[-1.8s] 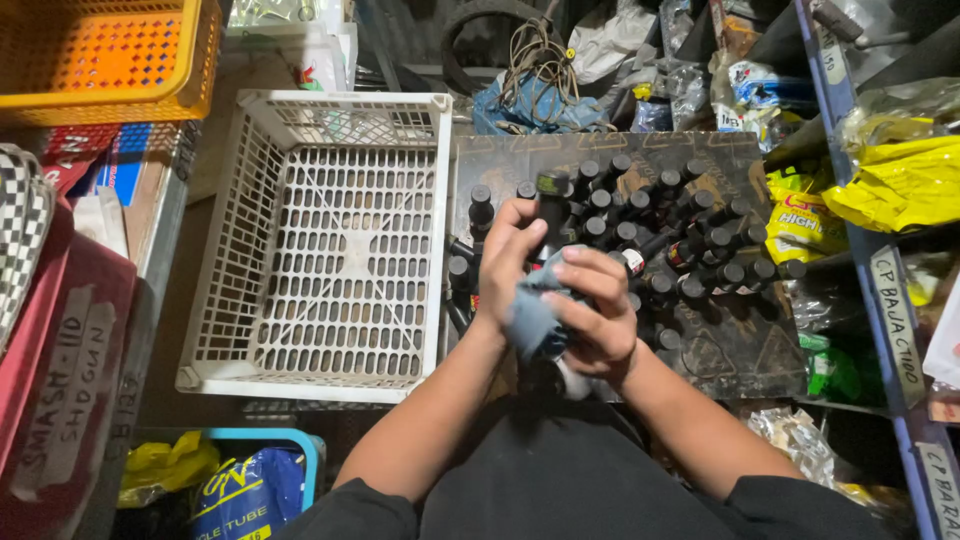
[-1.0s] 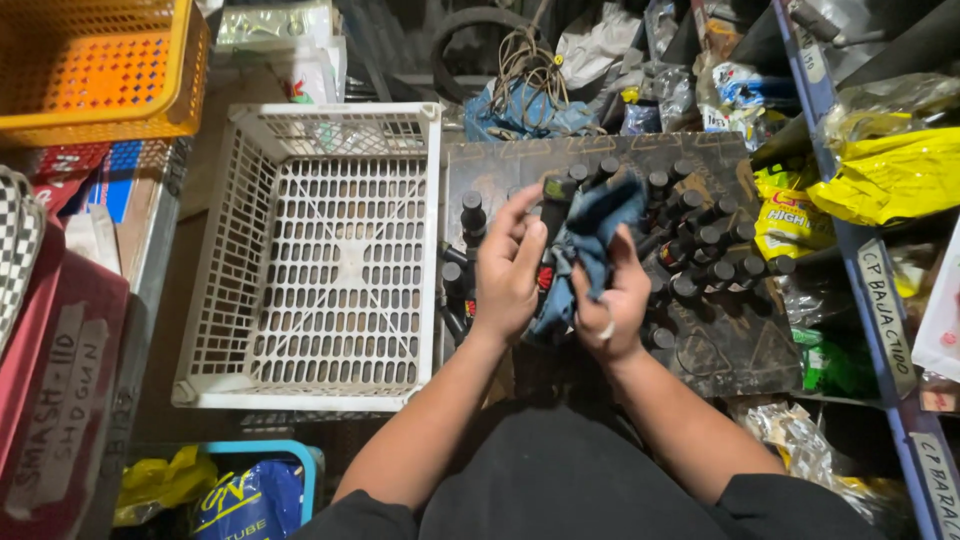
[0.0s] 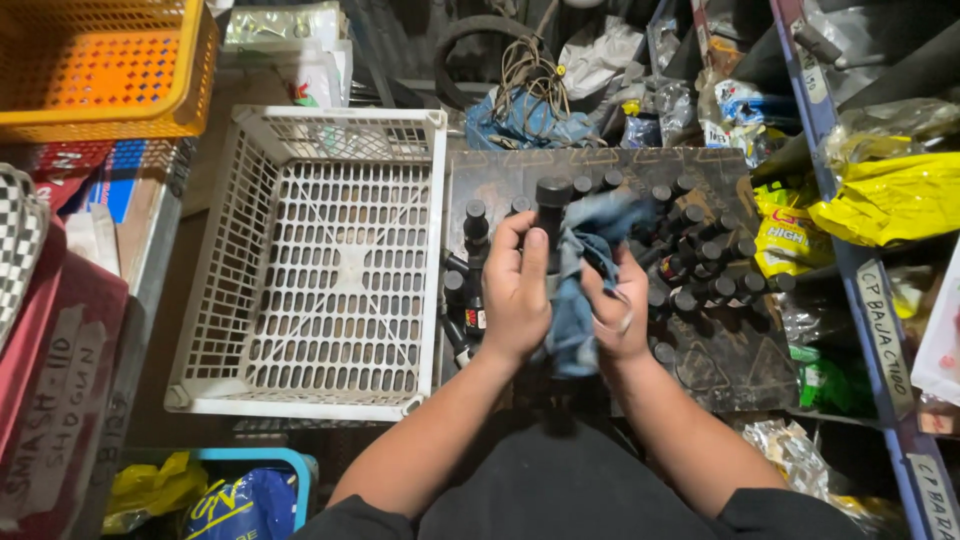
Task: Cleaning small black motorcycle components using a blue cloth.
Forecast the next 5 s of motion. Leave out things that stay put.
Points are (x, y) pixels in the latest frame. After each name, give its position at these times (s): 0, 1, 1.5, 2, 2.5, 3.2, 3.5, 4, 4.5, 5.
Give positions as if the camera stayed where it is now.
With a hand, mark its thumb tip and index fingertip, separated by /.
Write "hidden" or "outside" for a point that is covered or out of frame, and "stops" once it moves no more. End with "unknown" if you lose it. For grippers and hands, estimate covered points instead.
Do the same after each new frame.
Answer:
blue cloth: (585, 270) (584, 289) (568, 278) (576, 286) (586, 296) (594, 277) (563, 301) (572, 311) (579, 312) (597, 308)
small black bottle: (550, 233) (531, 234) (531, 237) (537, 247) (548, 252) (552, 242) (518, 236) (536, 233) (561, 237) (565, 243)
left hand: (536, 234)/(548, 219) (553, 233)/(538, 221) (555, 238)/(535, 239) (538, 244)/(563, 236) (540, 249)/(579, 243) (564, 253)/(560, 250) (531, 219)/(553, 225) (542, 226)/(551, 219) (563, 247)/(551, 235) (553, 250)/(557, 253)
right hand: (572, 262)/(570, 251) (543, 286)/(563, 272) (540, 300)/(562, 298) (532, 302)/(552, 278) (563, 287)/(586, 278) (580, 264)/(594, 273) (538, 318)/(535, 252) (548, 346)/(567, 281) (570, 312)/(576, 266) (574, 270)/(579, 258)

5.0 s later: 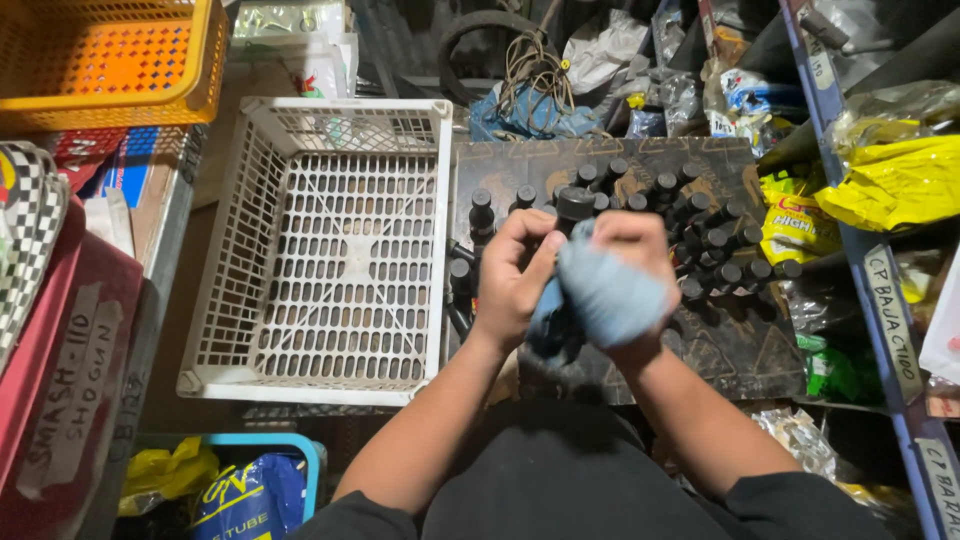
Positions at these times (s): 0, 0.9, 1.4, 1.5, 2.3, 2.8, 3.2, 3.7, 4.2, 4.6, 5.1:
blue cloth: (600, 293) (559, 294) (567, 307) (584, 278) (556, 270) (565, 271) (568, 282) (566, 291) (562, 298) (564, 293) (557, 306)
small black bottle: (569, 228) (560, 240) (566, 242) (565, 242) (537, 229) (548, 244) (561, 250) (572, 247) (551, 244) stops
left hand: (557, 235)/(561, 238) (548, 222)/(572, 231) (582, 239)/(558, 233) (584, 237)/(560, 234) (529, 220)/(569, 203) (538, 232)/(561, 228) (564, 246)/(561, 228) (566, 241)/(583, 224) (547, 236)/(564, 233) (577, 245)/(558, 230) (556, 231)/(569, 249)
right hand: (577, 254)/(583, 243) (568, 305)/(575, 277) (570, 299)/(572, 289) (584, 260)/(583, 253) (545, 291)/(543, 271) (559, 281)/(564, 263) (567, 279)/(572, 271) (562, 292)/(570, 280) (558, 294)/(580, 266) (557, 292)/(552, 296) (573, 310)/(564, 283)

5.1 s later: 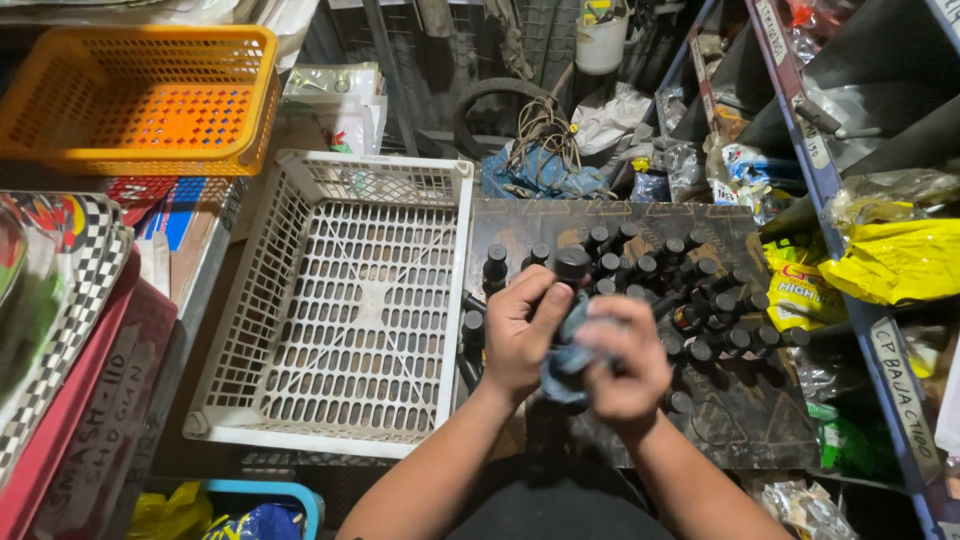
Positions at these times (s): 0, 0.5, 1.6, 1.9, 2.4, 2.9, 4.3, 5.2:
blue cloth: (569, 354) (588, 360) (550, 312) (490, 271) (459, 235) (531, 255) (594, 251) (555, 227)
small black bottle: (566, 293) (576, 295) (533, 282) (457, 243) (446, 224) (439, 211) stops
small black bottle: (495, 268) (495, 268) (495, 268) hidden hidden hidden (594, 220) (550, 214)
left hand: (568, 283)/(580, 299) (597, 293)/(591, 289) (521, 273)/(540, 280) (463, 238)/(454, 224) (445, 208)/(434, 188) (503, 248)/(507, 245) (590, 205)/(599, 201) (549, 200)/(560, 200)
right hand: (584, 358)/(575, 331) (585, 349)/(584, 329) (563, 286)/(547, 294) (487, 230)/(469, 203) (447, 200)/(440, 183) (539, 248)/(538, 234) (605, 265)/(608, 236) (557, 246)/(567, 217)

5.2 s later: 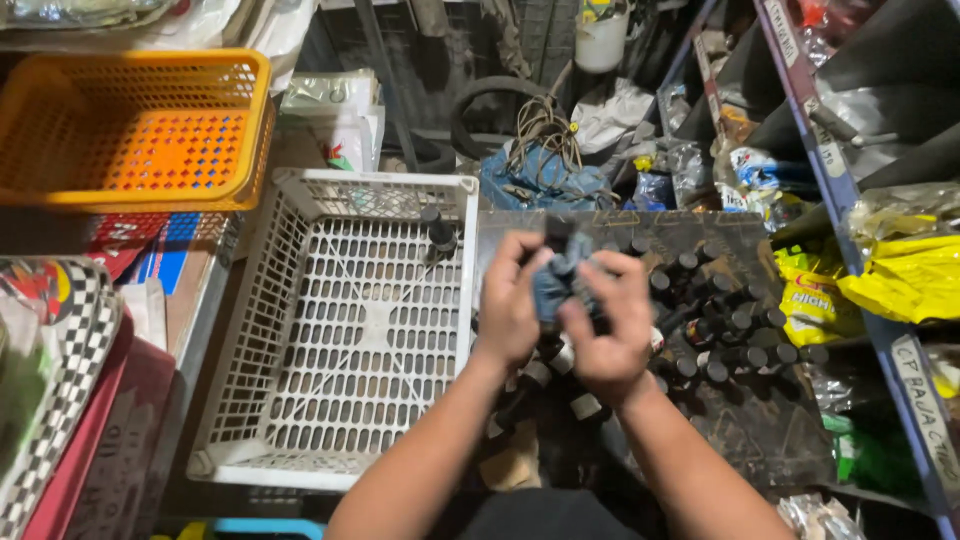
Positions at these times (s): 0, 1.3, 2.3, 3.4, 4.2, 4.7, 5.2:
blue cloth: (561, 280) (522, 280) (561, 285) (565, 272) (611, 305) (532, 295) (542, 280)
small black bottle: (555, 262) (523, 278) (550, 287) (557, 294) (554, 285) (523, 250) (525, 267)
left hand: (553, 250)/(564, 245) (538, 254)/(538, 248) (564, 275)/(556, 243) (552, 266)/(563, 248) (545, 256)/(566, 255) (524, 237)/(535, 233) (541, 279)/(550, 234)
right hand: (563, 301)/(572, 269) (539, 307)/(539, 279) (566, 293)/(585, 262) (583, 274)/(593, 249) (631, 364)/(644, 244) (554, 291)/(544, 247) (565, 310)/(563, 256)

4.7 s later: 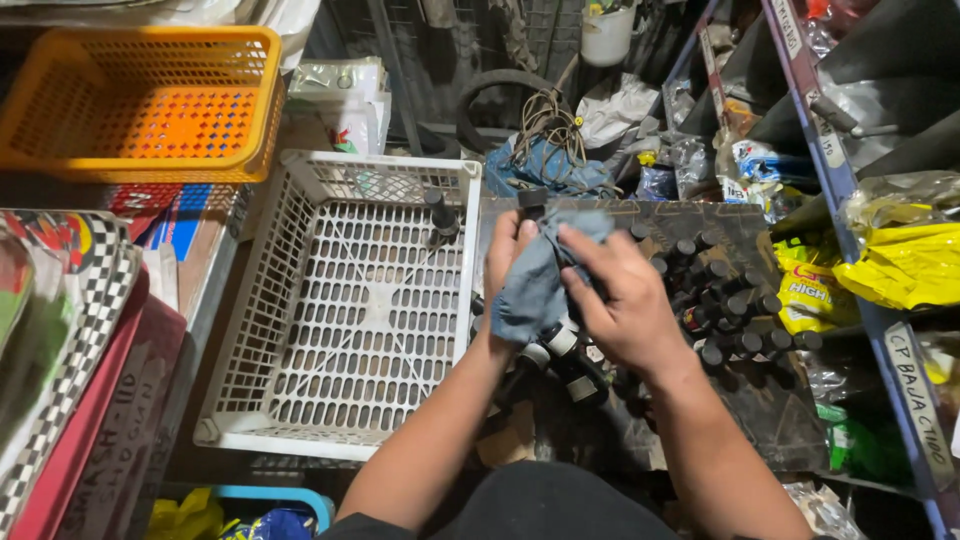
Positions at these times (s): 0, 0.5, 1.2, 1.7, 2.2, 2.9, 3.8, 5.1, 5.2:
blue cloth: (540, 278) (550, 265) (587, 285) (519, 305) (493, 284) (578, 263) (556, 266) (564, 246) (579, 239)
small black bottle: (533, 233) (531, 245) (530, 242) (460, 244) (434, 250) (405, 259) stops
left hand: (533, 222)/(543, 220) (550, 260)/(559, 218) (556, 233)/(557, 231) (530, 220)/(511, 219) (458, 238)/(441, 232) (524, 293)/(526, 280) (553, 221)/(554, 209) (580, 235)/(570, 205) (585, 240)/(566, 202)
right hand: (562, 274)/(553, 230) (573, 295)/(571, 241) (597, 295)/(605, 255) (547, 309)/(545, 300) (526, 296)/(520, 249) (598, 274)/(599, 229) (557, 290)/(562, 260) (564, 265)/(575, 217) (568, 250)/(580, 204)

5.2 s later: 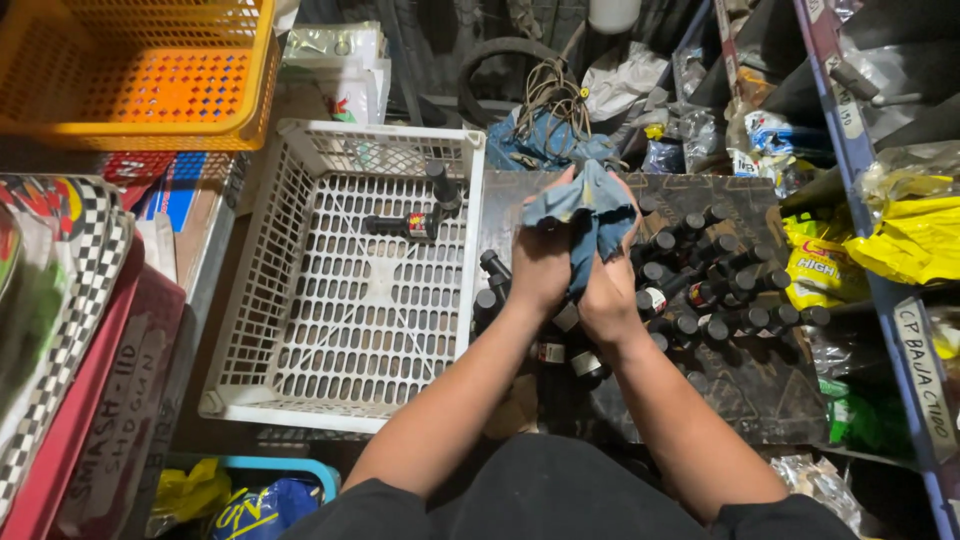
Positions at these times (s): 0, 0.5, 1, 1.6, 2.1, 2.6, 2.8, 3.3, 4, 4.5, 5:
blue cloth: (585, 213) (602, 221) (611, 217) (606, 228) (598, 261) (606, 243) (599, 295) (593, 248) (594, 292) (561, 260) (575, 271)
small black bottle: (547, 228) (569, 214) (573, 210) (564, 198) (581, 213) (570, 220) (569, 220) (562, 214) (543, 222) (524, 200) (542, 198)
left hand: (591, 216)/(572, 176) (566, 222)/(573, 200) (572, 211)/(584, 197) (562, 193)/(576, 203) (586, 213)/(590, 196) (595, 221)/(573, 211) (595, 230)/(593, 204) (600, 211)/(575, 194) (525, 189)/(560, 182) (507, 174)/(531, 156) (545, 189)/(563, 172)
right hand: (574, 224)/(587, 177) (561, 263)/(559, 253) (590, 233)/(562, 271) (597, 251)/(590, 259) (555, 284)/(554, 275) (568, 268)/(575, 264) (596, 280)/(591, 276) (602, 246)/(595, 227) (569, 237)/(557, 225) (530, 282)/(565, 222) (560, 259)/(577, 202)

